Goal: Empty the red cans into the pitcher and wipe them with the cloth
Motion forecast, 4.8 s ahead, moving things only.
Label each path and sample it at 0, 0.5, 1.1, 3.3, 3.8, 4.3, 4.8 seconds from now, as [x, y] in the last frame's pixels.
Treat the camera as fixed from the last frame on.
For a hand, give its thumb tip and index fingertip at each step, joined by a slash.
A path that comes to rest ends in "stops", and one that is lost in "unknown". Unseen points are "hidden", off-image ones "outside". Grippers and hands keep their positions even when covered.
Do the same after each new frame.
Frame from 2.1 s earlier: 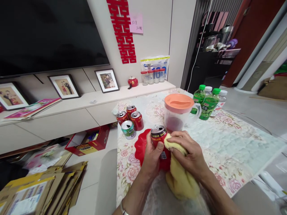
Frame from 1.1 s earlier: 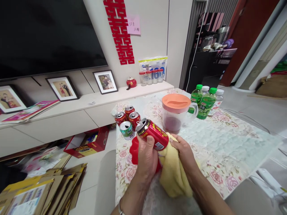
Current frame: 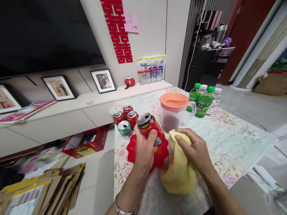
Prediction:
red can with dark rim: [150, 128] [160, 139] [190, 142] [217, 111] stops
yellow cloth: [180, 167] [180, 171] [189, 175] [184, 157] [176, 163] stops
left hand: [153, 128]/[142, 119] [168, 143]/[151, 129] [190, 167]/[169, 141] [199, 175]/[189, 156] [139, 142]/[131, 130] [129, 131]/[116, 125] [129, 131]/[116, 125]
right hand: [176, 136]/[174, 134] [176, 142]/[173, 127] [185, 144]/[202, 115] unknown

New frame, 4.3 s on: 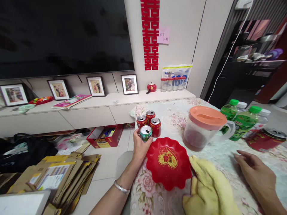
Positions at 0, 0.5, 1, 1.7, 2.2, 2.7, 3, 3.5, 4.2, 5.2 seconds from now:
yellow cloth: [211, 191] [211, 191] [211, 191] [211, 191] [211, 191] [206, 204] [206, 204] [208, 200] stops
red can with silver top: [156, 127] [156, 127] [157, 125] [164, 124] [171, 146] [171, 147] [172, 148] stops
left hand: [150, 137]/[139, 128] [150, 137]/[139, 128] [159, 126]/[153, 116] [168, 126]/[161, 109] [175, 147]/[167, 131] [175, 149]/[168, 135] [176, 151]/[168, 136] [175, 150]/[166, 135] [175, 153]/[167, 138] [175, 153]/[166, 138]
right hand: [236, 153]/[239, 154] [234, 153]/[236, 154] [234, 153]/[235, 154] [233, 155]/[233, 153] [233, 154]/[234, 152] [188, 181]/[186, 182] [188, 172]/[191, 177] [233, 143]/[236, 138] [232, 126]/[237, 139] unknown

